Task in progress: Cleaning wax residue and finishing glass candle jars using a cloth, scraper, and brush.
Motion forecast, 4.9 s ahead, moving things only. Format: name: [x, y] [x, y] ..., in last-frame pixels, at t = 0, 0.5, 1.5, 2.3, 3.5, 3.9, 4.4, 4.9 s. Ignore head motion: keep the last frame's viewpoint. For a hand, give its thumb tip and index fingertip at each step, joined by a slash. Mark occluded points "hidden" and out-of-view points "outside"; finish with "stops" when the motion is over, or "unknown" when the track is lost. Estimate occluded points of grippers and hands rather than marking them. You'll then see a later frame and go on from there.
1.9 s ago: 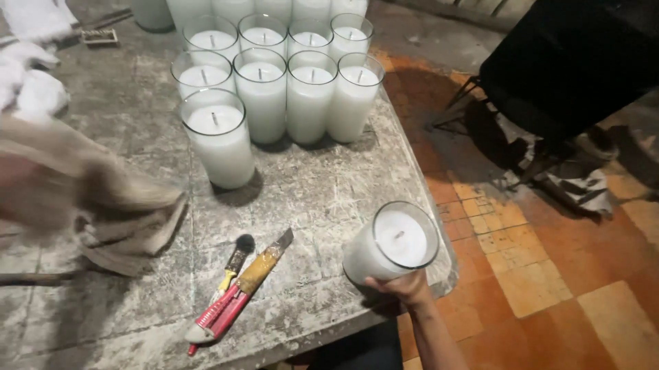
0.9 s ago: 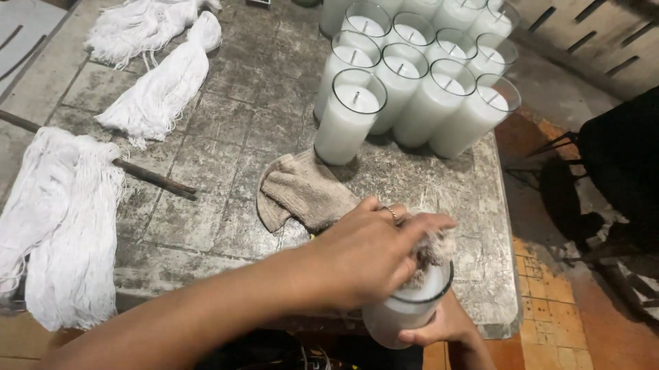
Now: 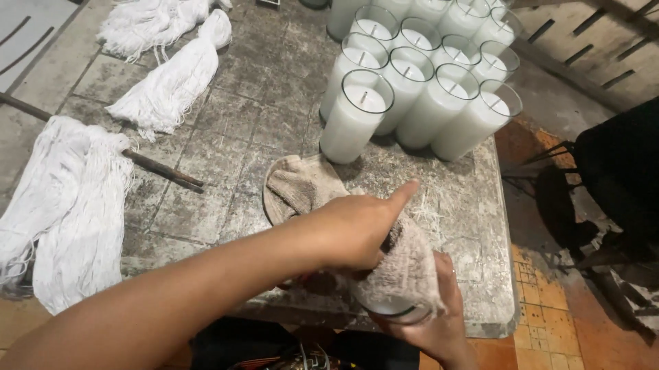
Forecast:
white candle in glass jar: [393, 303] [475, 268] [449, 302] [517, 261] [445, 245] [417, 231] [363, 207] [336, 229]
beige cloth rag: [366, 231] [331, 131] [404, 195] [410, 198] [333, 181] [334, 187] [251, 95] [282, 186]
left hand: [368, 254]/[417, 176] [314, 108]/[321, 85] [429, 192]/[435, 182] [433, 185]/[436, 178] [339, 205]/[355, 191] [386, 237]/[373, 215] [217, 93]/[228, 88] [281, 150]/[296, 132]
right hand: [378, 316]/[423, 251] [433, 287]/[487, 257] [426, 341]/[437, 296] [517, 298]/[523, 240] [427, 266]/[490, 233] [402, 241]/[455, 223] [321, 248]/[385, 182] [312, 263]/[342, 196]

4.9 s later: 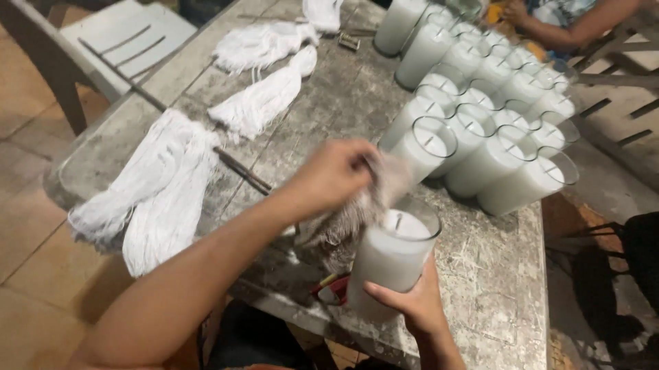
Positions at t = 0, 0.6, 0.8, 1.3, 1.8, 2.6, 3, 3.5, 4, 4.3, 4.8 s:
white candle in glass jar: [393, 259] [379, 281] [383, 267] [420, 235] [391, 227] [504, 212] [480, 178] [472, 167] [475, 166] [469, 174] [469, 174]
beige cloth rag: [355, 211] [368, 222] [332, 189] [333, 232] [307, 228] [316, 212] [324, 203] [338, 188] [355, 167] [334, 186] [331, 179]
red and yellow utility knife: [334, 292] [334, 292] [334, 292] [334, 292] [334, 292] [334, 292] [334, 292] [334, 292] [334, 292] [334, 292] [382, 267]
small brush with yellow and red handle: [327, 282] [327, 282] [327, 282] [327, 282] [327, 282] [327, 282] [327, 282] [327, 282] [327, 282] [327, 282] [353, 265]
left hand: [363, 180]/[377, 166] [374, 247]/[389, 202] [347, 152]/[357, 142] [337, 257]/[352, 254] [345, 246]/[351, 248] [294, 203]/[284, 202] unknown
right hand: [368, 285]/[401, 230] [370, 297]/[379, 248] [365, 294]/[387, 243] [366, 265]/[390, 213] [381, 246]/[375, 219] [467, 215]/[505, 209] [445, 196]/[483, 180] [439, 189]/[478, 171] [448, 195]/[474, 183] [426, 265]/[433, 233] [367, 283]/[356, 266]

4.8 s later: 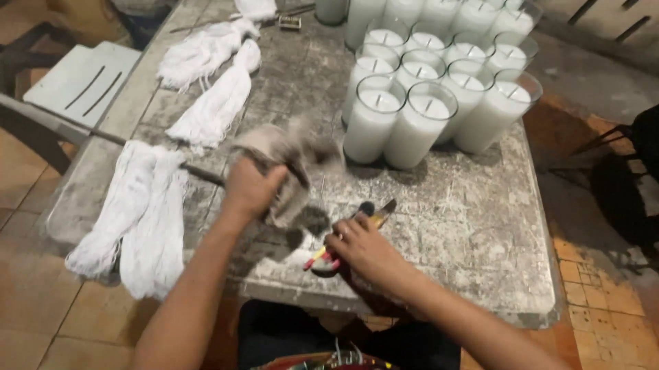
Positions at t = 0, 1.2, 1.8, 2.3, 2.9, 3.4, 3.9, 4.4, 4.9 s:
red and yellow utility knife: [360, 234] [438, 235] [463, 207] [466, 214] stops
small brush with yellow and red handle: [335, 239] [413, 254] [392, 248] [369, 226] [376, 270] [393, 297] [354, 333] [352, 341] [361, 319]
left hand: [290, 173]/[277, 178] [423, 239]/[442, 211] [399, 249]/[400, 243] [360, 229]/[371, 221] [367, 268]/[392, 251] [392, 282]/[409, 273] [357, 325]/[376, 304] [369, 319]/[372, 310] [366, 303]/[371, 308]
right hand: [346, 253]/[331, 240] [409, 259]/[415, 256] [445, 226]/[440, 218] [439, 260]/[446, 224] [377, 314]/[437, 277] [377, 322]/[435, 282] [367, 339]/[402, 289] [392, 319]/[397, 289] [411, 305]/[406, 274]

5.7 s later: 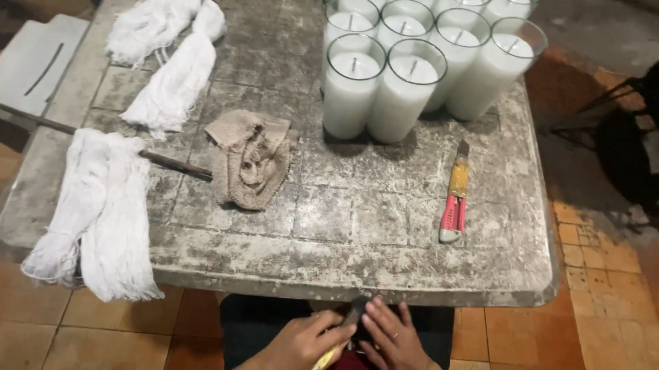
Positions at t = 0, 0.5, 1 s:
small brush with yellow and red handle: [340, 337] [329, 164] [377, 190]
left hand: [344, 344]/[354, 325] [330, 158]/[335, 166] [378, 193]/[382, 193]
right hand: [364, 342]/[365, 316] [362, 352]/[361, 331] [446, 227]/[453, 206]

